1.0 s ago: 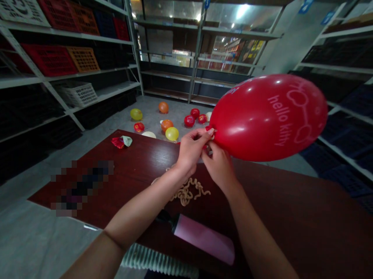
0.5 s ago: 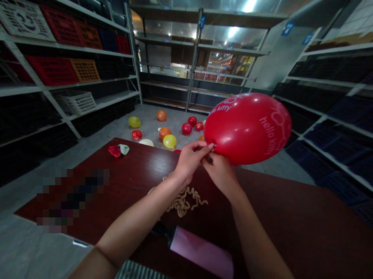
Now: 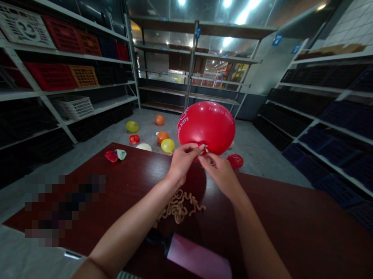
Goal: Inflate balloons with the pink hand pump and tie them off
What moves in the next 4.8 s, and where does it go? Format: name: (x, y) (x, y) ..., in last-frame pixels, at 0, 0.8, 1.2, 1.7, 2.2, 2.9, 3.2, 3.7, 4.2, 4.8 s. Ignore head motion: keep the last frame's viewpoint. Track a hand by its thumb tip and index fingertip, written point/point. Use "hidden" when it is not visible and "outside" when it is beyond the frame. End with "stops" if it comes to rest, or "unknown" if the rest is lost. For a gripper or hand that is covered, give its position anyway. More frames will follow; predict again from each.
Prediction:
red Hello Kitty balloon: (206, 127) (209, 130) (183, 147) (207, 142) (214, 138) (203, 142) (204, 144) (201, 146) (209, 143) (208, 141)
short beige string: (205, 152) (226, 156) (224, 171) (215, 172) (207, 163) (206, 164) (206, 167) (202, 153) (207, 146) (200, 146)
left hand: (206, 146)/(203, 150) (211, 155)/(212, 156) (215, 168)/(217, 168) (210, 163)/(215, 156) (205, 154)/(207, 155) (209, 163)/(211, 168) (209, 162)/(215, 162) (204, 147)/(200, 139) (208, 152)/(214, 149) (203, 149)/(201, 152)
right hand: (200, 157)/(199, 161) (222, 146)/(224, 160) (213, 152)/(220, 164) (212, 155)/(216, 171) (210, 156)/(207, 166) (211, 156)/(209, 161) (206, 160)/(201, 158) (198, 157)/(196, 156) (208, 151)/(206, 154) (207, 153)/(202, 153)

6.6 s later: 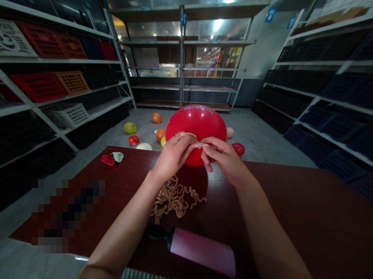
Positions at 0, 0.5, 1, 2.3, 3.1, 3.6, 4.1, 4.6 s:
red Hello Kitty balloon: (196, 131) (194, 133) (189, 136) (206, 130) (185, 100) (166, 132) stops
short beige string: (196, 142) (192, 137) (194, 139) (181, 143) (179, 130) hidden hidden hidden
pink hand pump: (196, 249) (196, 249) (196, 249) (196, 249) (196, 249) (185, 245) (182, 227) (171, 214)
left hand: (197, 146)/(198, 145) (198, 145)/(197, 142) (197, 149)/(200, 143) (172, 126)/(172, 138) (183, 125)/(182, 130) (188, 136)/(187, 128) (130, 165)/(131, 158) (109, 164)/(105, 153)
right hand: (203, 147)/(199, 147) (202, 145)/(196, 143) (200, 146)/(195, 144) (191, 151)/(190, 159) (210, 168)/(203, 164) (189, 257)/(185, 221) (186, 245)/(185, 217) (173, 206)/(163, 207)

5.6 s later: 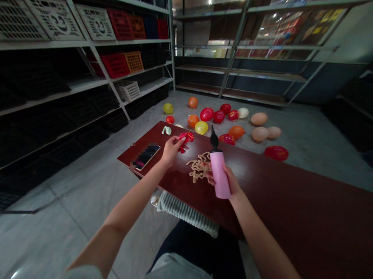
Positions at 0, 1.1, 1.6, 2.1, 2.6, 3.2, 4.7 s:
pink hand pump: (219, 170) (246, 157) (241, 164) (235, 171) (237, 171) (237, 170) (230, 167)
red balloon with blue Hello Kitty print: (186, 139) (231, 156) (210, 140) (200, 137) (202, 137) (208, 139) (174, 136)
left hand: (185, 137)/(183, 140) (228, 152)/(230, 152) (209, 139)/(213, 137) (204, 135)/(205, 130) (206, 134)/(209, 132) (216, 139)/(221, 138) (181, 131)/(188, 141)
right hand: (222, 164)/(210, 164) (248, 160)/(230, 155) (243, 165)/(225, 162) (232, 169)/(220, 170) (232, 168)/(220, 170) (236, 167)/(221, 168) (230, 173)/(235, 164)

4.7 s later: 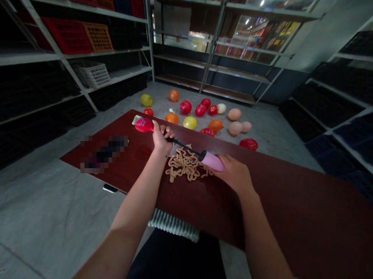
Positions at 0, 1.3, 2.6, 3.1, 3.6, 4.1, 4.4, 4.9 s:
pink hand pump: (211, 160) (205, 153) (202, 156) (214, 153) (218, 154) (201, 158) (201, 155) (216, 154)
red balloon with blue Hello Kitty print: (144, 125) (147, 130) (158, 132) (140, 130) (139, 130) (161, 130) (153, 126) (133, 128)
left hand: (154, 119)/(162, 132) (164, 123)/(165, 133) (174, 128)/(180, 135) (159, 126)/(162, 129) (156, 124)/(159, 129) (177, 130)/(178, 138) (173, 128)/(175, 136) (158, 125)/(158, 132)
right hand: (211, 167)/(216, 157) (208, 159)/(214, 150) (202, 163)/(208, 154) (217, 159)/(223, 149) (219, 159)/(227, 151) (201, 165)/(210, 157) (199, 163)/(209, 154) (218, 159)/(225, 150)

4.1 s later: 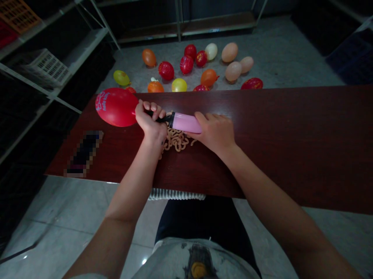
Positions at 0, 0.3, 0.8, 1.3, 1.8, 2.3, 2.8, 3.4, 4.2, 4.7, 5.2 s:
pink hand pump: (185, 122) (184, 120) (201, 112) (200, 116) (187, 122) (193, 116) (207, 112) (186, 124) (199, 113) (203, 114) (187, 125)
red balloon with blue Hello Kitty print: (118, 107) (108, 106) (88, 118) (82, 115) (109, 107) (92, 110) (75, 115) (102, 101) (84, 114) (75, 120) (107, 101)
left hand: (142, 99)/(145, 109) (138, 98)/(142, 108) (119, 102)/(121, 110) (114, 99)/(122, 111) (142, 99)/(149, 112) (125, 101)/(129, 110) (109, 100)/(118, 111) (138, 95)/(145, 113) (116, 100)/(123, 110) (105, 97)/(114, 111) (143, 99)/(146, 113)
right hand: (188, 131)/(197, 118) (185, 129)/(195, 115) (207, 117)/(212, 102) (204, 122)/(210, 107) (189, 131)/(197, 117) (196, 123)/(205, 106) (206, 119)/(216, 102) (188, 132)/(197, 120) (203, 118)/(212, 103) (203, 121)/(213, 106) (189, 133)/(198, 121)

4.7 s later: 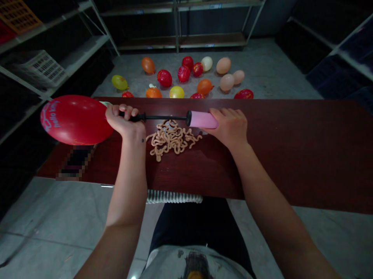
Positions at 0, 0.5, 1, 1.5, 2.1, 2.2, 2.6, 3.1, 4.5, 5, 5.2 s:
pink hand pump: (200, 119) (185, 129) (186, 128) (210, 148) (215, 156) (216, 155) (207, 154) (204, 158) (207, 154) (205, 157) (213, 158)
red balloon with blue Hello Kitty print: (78, 120) (111, 104) (111, 114) (62, 128) (83, 134) (110, 136) (110, 140) (33, 158) (77, 135) outside outside
left hand: (108, 100)/(116, 114) (145, 103)/(147, 117) (146, 109)/(146, 117) (116, 118)/(118, 130) (145, 122)/(158, 144) (161, 124)/(173, 145) (157, 130)/(164, 146) (104, 137)/(106, 152) (138, 124)/(146, 141) (83, 126)/(92, 147) (73, 120)/(91, 145)
right hand: (201, 126)/(210, 113) (187, 137)/(195, 125) (190, 135)/(197, 121) (213, 151)/(221, 138) (210, 157)/(221, 143) (210, 157)/(221, 143) (206, 159)/(217, 145) (204, 161)/(214, 146) (205, 159)/(217, 146) (204, 159)/(216, 147) (207, 156)/(219, 146)

